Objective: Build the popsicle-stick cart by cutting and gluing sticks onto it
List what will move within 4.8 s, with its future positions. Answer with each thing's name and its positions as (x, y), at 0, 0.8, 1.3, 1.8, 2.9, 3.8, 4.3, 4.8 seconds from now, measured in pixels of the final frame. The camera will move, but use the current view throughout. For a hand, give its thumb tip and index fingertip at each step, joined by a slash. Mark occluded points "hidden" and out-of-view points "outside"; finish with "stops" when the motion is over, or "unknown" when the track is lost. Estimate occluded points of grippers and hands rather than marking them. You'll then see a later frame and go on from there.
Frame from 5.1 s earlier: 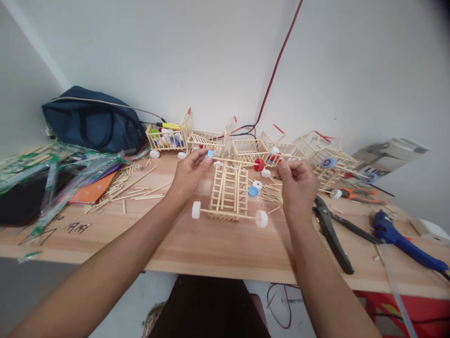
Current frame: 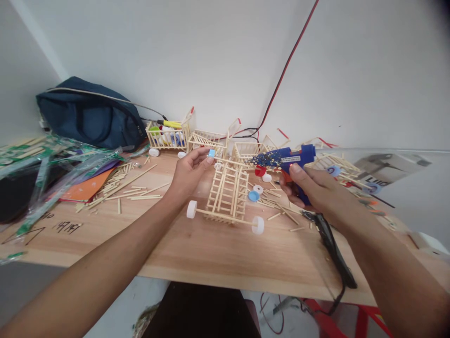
blue hot glue gun: (290, 162) (287, 162) (288, 162) (290, 159) (268, 155) (269, 156) (269, 156) (291, 145)
right hand: (285, 164)/(285, 191) (282, 165)/(287, 188) (282, 166)/(291, 191) (286, 163)/(292, 189) (262, 161)/(272, 183) (263, 161)/(276, 185) (262, 160)/(276, 184) (284, 149)/(285, 174)

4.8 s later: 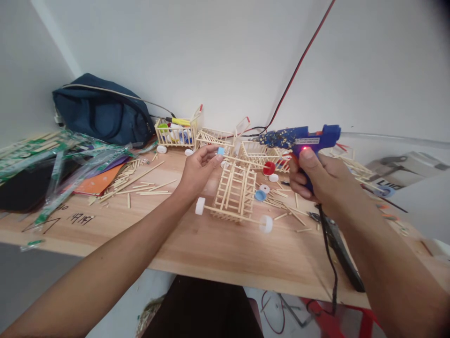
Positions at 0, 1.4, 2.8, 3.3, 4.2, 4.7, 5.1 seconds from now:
blue hot glue gun: (305, 144) (305, 160) hidden hidden (427, 265) stops
right hand: (298, 148)/(297, 174) (298, 165)/(309, 192) unknown

